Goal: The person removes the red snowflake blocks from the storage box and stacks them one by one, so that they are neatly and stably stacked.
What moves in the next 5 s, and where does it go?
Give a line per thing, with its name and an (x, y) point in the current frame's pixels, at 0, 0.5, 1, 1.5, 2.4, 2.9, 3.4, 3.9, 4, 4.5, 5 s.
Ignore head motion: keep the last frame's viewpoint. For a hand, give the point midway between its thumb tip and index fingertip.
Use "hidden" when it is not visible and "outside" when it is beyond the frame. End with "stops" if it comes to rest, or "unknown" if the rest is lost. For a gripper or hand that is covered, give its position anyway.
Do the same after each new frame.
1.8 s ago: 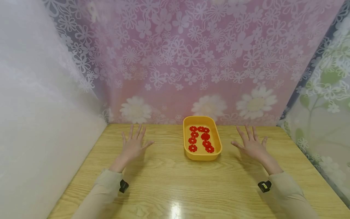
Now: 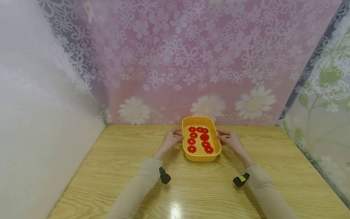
yellow plastic storage box: (201, 139) (201, 140) (202, 142) (203, 146) (204, 154) (204, 157) (205, 160) stops
left hand: (188, 133) (188, 134) (189, 136) (188, 140) (189, 147) (189, 149) (189, 152) (189, 152) (189, 152) (189, 152) (193, 143)
right hand: (222, 132) (222, 133) (223, 136) (224, 140) (225, 148) (227, 152) (228, 155) (227, 149) (226, 149) (223, 153) (223, 153)

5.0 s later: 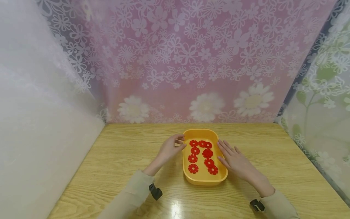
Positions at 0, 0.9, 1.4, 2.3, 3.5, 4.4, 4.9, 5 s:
red snowflake block: (209, 163) (209, 163) (208, 162) (200, 148) (166, 142) (155, 151) (154, 154) (154, 154)
left hand: (192, 141) (216, 161) (216, 163) (207, 149) (176, 143) (162, 152) stops

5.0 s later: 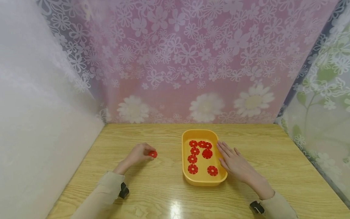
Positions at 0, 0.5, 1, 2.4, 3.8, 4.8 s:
red snowflake block: (212, 171) (212, 171) (212, 171) (212, 171) (211, 171) (203, 150)
left hand: (161, 154) (160, 149) (162, 140) (215, 154) (218, 172) (210, 151)

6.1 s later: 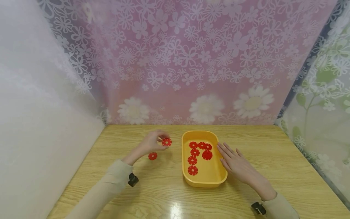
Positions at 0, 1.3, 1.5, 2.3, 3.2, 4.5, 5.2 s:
red snowflake block: (166, 142) (153, 154) stops
left hand: (176, 143) (160, 155) (160, 155) (161, 156) (166, 141) (206, 161) (202, 171)

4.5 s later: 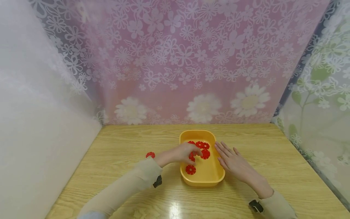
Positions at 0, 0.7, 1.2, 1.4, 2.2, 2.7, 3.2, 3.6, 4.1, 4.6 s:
red snowflake block: (190, 170) (192, 170) (194, 167) (196, 163) (195, 150) (186, 144) (169, 142) (157, 143) (150, 148) (149, 154)
left hand: (204, 160) (199, 170) (200, 168) (202, 165) (203, 151) (195, 146) (178, 143) (166, 144) (158, 148) (157, 155)

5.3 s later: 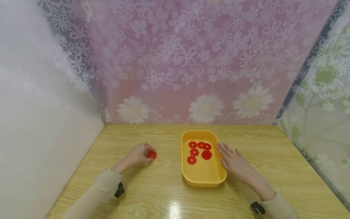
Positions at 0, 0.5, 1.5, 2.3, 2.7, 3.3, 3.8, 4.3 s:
left hand: (160, 156) (160, 153) (185, 139) (210, 147) (214, 152) (214, 157) stops

